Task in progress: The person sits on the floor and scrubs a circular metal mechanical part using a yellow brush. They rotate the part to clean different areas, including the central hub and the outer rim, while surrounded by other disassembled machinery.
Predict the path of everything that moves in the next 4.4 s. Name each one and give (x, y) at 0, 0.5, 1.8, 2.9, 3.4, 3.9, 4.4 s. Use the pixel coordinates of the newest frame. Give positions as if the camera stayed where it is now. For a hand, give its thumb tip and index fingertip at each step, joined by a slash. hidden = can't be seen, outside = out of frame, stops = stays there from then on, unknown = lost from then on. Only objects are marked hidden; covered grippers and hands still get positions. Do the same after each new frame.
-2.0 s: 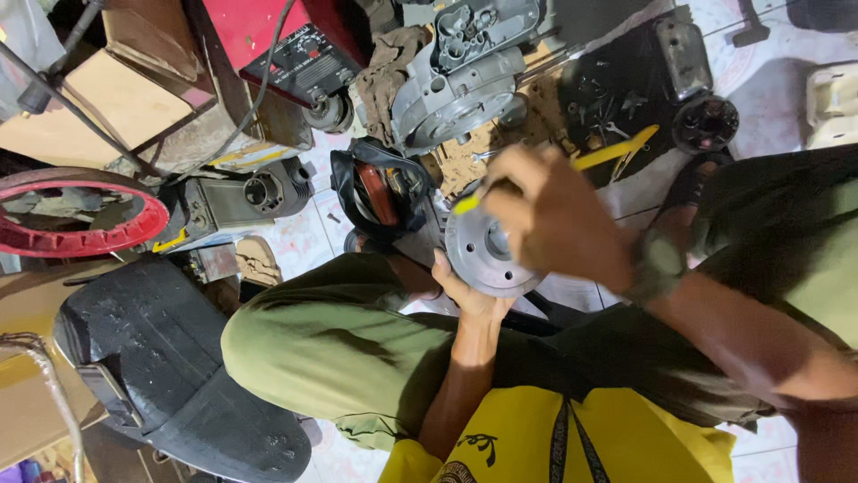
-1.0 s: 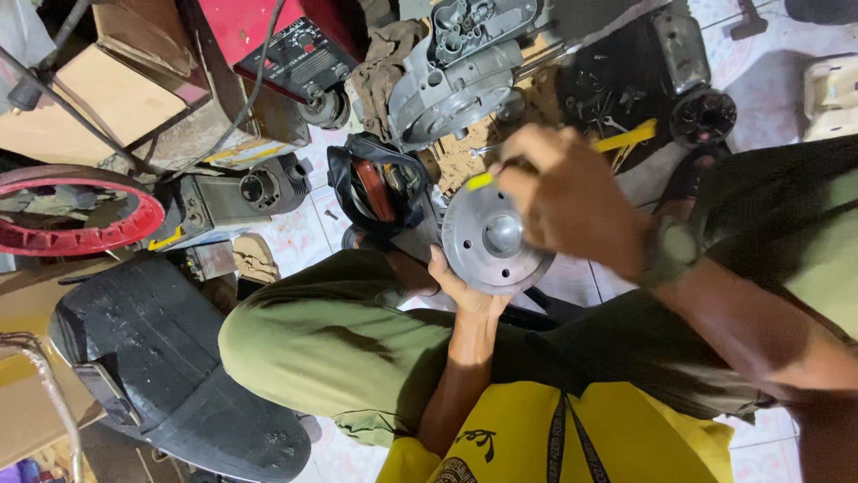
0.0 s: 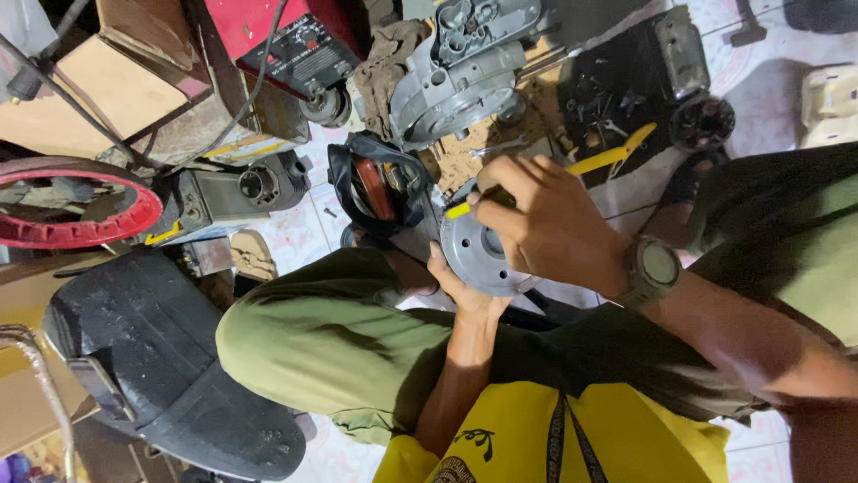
round finned metal flywheel: (495, 240) (500, 237) (494, 238) (485, 238) (486, 238) (477, 238) (473, 239)
yellow brush: (547, 174) (557, 164) (553, 162) (554, 162) (555, 169) (572, 176) (572, 178)
left hand: (429, 243)/(482, 203) (434, 236)/(487, 207) (419, 243)/(479, 204) (422, 251)/(472, 206) (409, 237)/(447, 204) (398, 234)/(434, 201) (399, 231)/(436, 200)
right hand: (500, 223)/(490, 224) (524, 211)/(527, 219) (516, 199)/(511, 210) (498, 187)/(510, 202) (492, 189)/(508, 207) (533, 199)/(526, 210) (526, 197)/(521, 210)

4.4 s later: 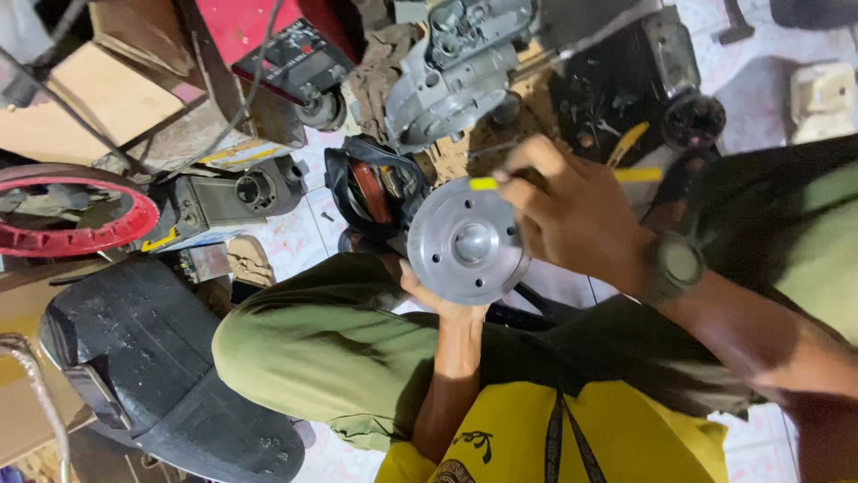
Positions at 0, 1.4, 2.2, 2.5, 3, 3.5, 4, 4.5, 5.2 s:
round finned metal flywheel: (469, 241) (458, 236) (444, 228) (440, 219) (456, 217) (455, 225) (455, 226) (450, 228) (448, 221)
yellow brush: (564, 178) (545, 216) (572, 132) (568, 137) (556, 181) (550, 195) (542, 203) (542, 203) (567, 172)
left hand: (395, 234)/(432, 203) (395, 236)/(430, 205) (389, 244)/(423, 212) (388, 255)/(421, 224) (385, 266)/(417, 233) (380, 270)/(412, 238) (374, 259)/(407, 228) (369, 262)/(401, 232) (366, 268)/(399, 237)
right hand: (520, 198)/(515, 211) (516, 227)/(502, 204) (544, 177)/(512, 176) (545, 182)/(518, 193) (549, 231)/(509, 232) (548, 246)/(511, 254) (523, 259)/(506, 261) (527, 258)/(502, 263) (538, 218)/(524, 229)

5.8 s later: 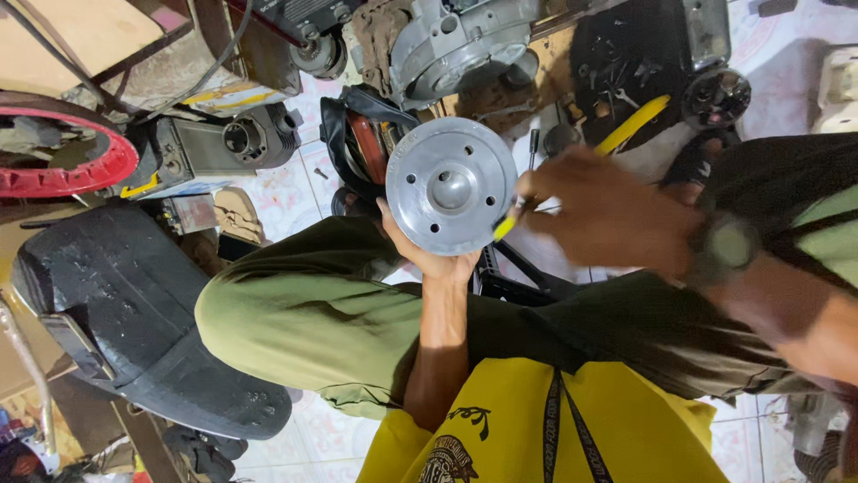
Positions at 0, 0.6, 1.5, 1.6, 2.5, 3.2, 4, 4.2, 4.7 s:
round finned metal flywheel: (450, 186) (451, 185) (434, 187) (437, 188) (437, 191) (432, 191) (435, 191) stops
yellow brush: (576, 168) (554, 197) (555, 187) (568, 183) (535, 222) (562, 209) (544, 220) (527, 230) (533, 235)
left hand: (365, 231)/(399, 199) (365, 231)/(398, 199) (377, 226)/(418, 178) (373, 228)/(410, 173) (385, 230)/(422, 175) (387, 227)/(425, 172) (394, 227)/(433, 172) (399, 229)/(437, 174) (404, 228)/(442, 173)
right hand: (558, 226)/(524, 220) (518, 242)/(500, 241) (528, 223)/(499, 226) (525, 213)/(518, 222) (484, 262)/(493, 273) (508, 235)/(514, 248) (490, 253)/(501, 263) (474, 259)/(484, 271) (483, 258)/(491, 275)

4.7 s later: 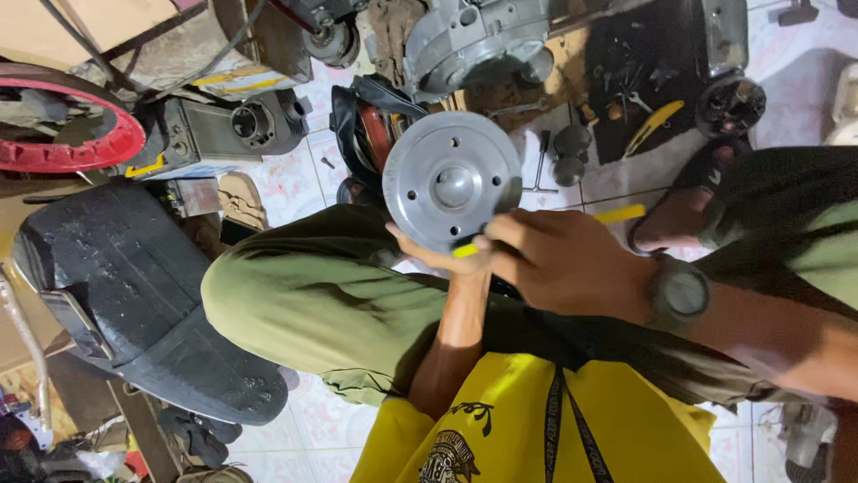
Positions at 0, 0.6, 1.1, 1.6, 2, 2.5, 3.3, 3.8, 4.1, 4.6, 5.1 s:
round finned metal flywheel: (452, 182) (466, 181) (457, 181) (485, 171) (466, 176) (455, 176) (454, 178) (451, 178) (451, 179) (444, 180) (440, 179)
yellow brush: (547, 231) (537, 246) (573, 187) (584, 178) (603, 142) (580, 165) (576, 169) (576, 163) (565, 180) (567, 180) (578, 171)
left hand: (414, 218)/(455, 164) (424, 213)/(466, 158) (413, 220)/(456, 164) (417, 215)/(463, 160) (389, 201)/(451, 148) (383, 202)/(439, 147) (383, 203)/(434, 146) (380, 210)/(426, 155) (380, 214)/(422, 157) (378, 218)/(416, 162) (376, 221)/(410, 168)
right hand: (494, 252)/(503, 269) (486, 264)/(498, 277) (542, 191)/(549, 182) (553, 180)/(553, 169) (566, 182)/(539, 186) (533, 222)/(543, 223) (520, 228)/(539, 234) (517, 226)/(535, 228) (531, 245)/(531, 247) (520, 229)/(523, 234) (525, 213)/(537, 224)

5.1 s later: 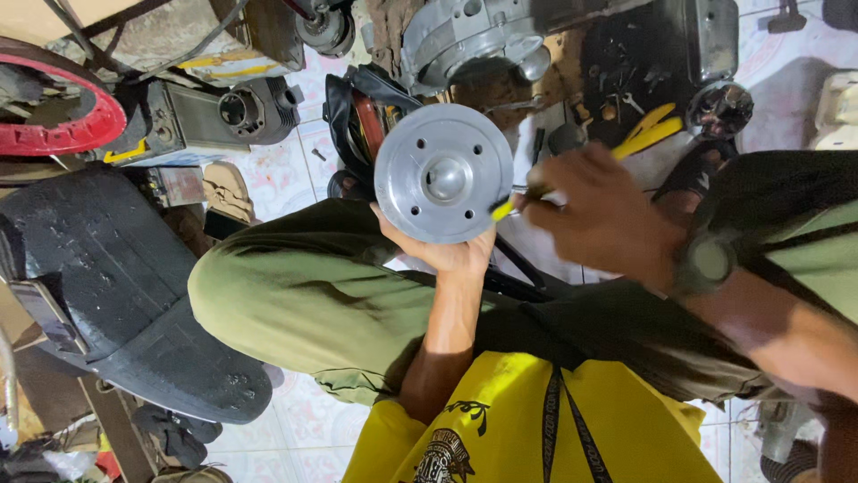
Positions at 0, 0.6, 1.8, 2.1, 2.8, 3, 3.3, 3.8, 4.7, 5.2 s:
round finned metal flywheel: (444, 173) (448, 175) (445, 175) (444, 174) (466, 172) (463, 171) (475, 167) (481, 162) (498, 169) (488, 155)
yellow brush: (585, 169) (552, 204) (578, 197) (575, 201) (544, 230) (561, 237) (559, 250) (537, 253) (523, 229) outside
left hand: (378, 214)/(412, 161) (385, 220)/(413, 169) (385, 225)/(404, 177) (382, 225)/(398, 179) (385, 223)/(411, 180) (388, 213)/(421, 170) (396, 217)/(428, 176) (401, 212)/(437, 171) (424, 202)/(471, 165) (401, 170)/(464, 128)
right hand: (530, 209)/(542, 221) (495, 243)/(508, 251) (514, 234)/(524, 246) (522, 229)/(528, 244) (493, 248)/(500, 261) (510, 256)/(515, 265) (507, 260)/(511, 270) (490, 261)/(496, 270) (479, 216)/(430, 218) outside

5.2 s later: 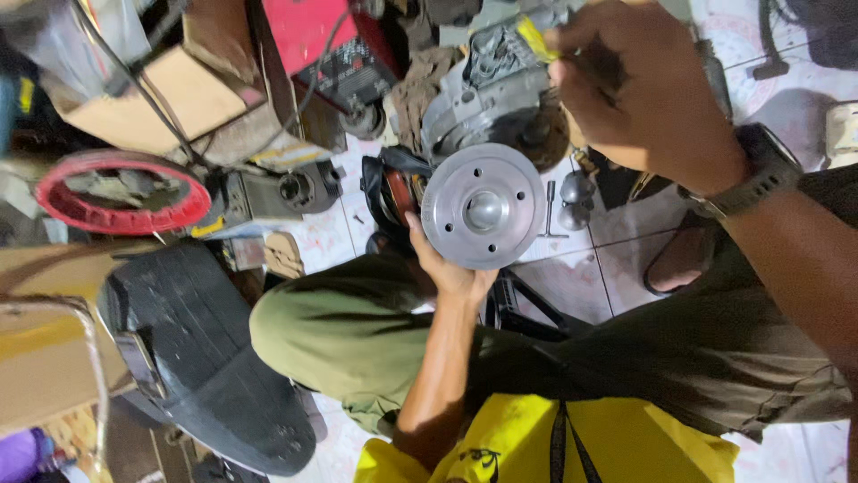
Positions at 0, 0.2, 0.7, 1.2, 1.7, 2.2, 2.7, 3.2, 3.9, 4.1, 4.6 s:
round finned metal flywheel: (483, 207) (478, 194) (463, 167) (468, 182) (488, 168) (485, 158) (486, 158) (484, 162) (475, 224) (476, 244) (501, 231)
yellow brush: (583, 70) (600, 43) (608, 76) (559, 124) (579, 149) (559, 189) (558, 193) (551, 200) (538, 248) (560, 240) (583, 246)
left hand: (411, 223)/(462, 187) (394, 191)/(471, 164) (396, 154)/(449, 143) (401, 176)/(444, 166) (419, 151)/(471, 142) (441, 148)/(460, 135) (444, 154)/(461, 132) (446, 163)/(456, 136) (426, 225)/(450, 211) (422, 252)/(460, 225) (446, 239)/(484, 216)
right hand: (559, 74)/(560, 54) (582, 37)/(587, 19) (581, 78)/(569, 62) (544, 124)/(523, 115) (550, 169)/(538, 166) (545, 185)/(538, 194) (543, 193)/(538, 196) (534, 192)/(528, 202) (524, 249)/(526, 256) (544, 255)/(519, 249) (560, 261)/(540, 246)

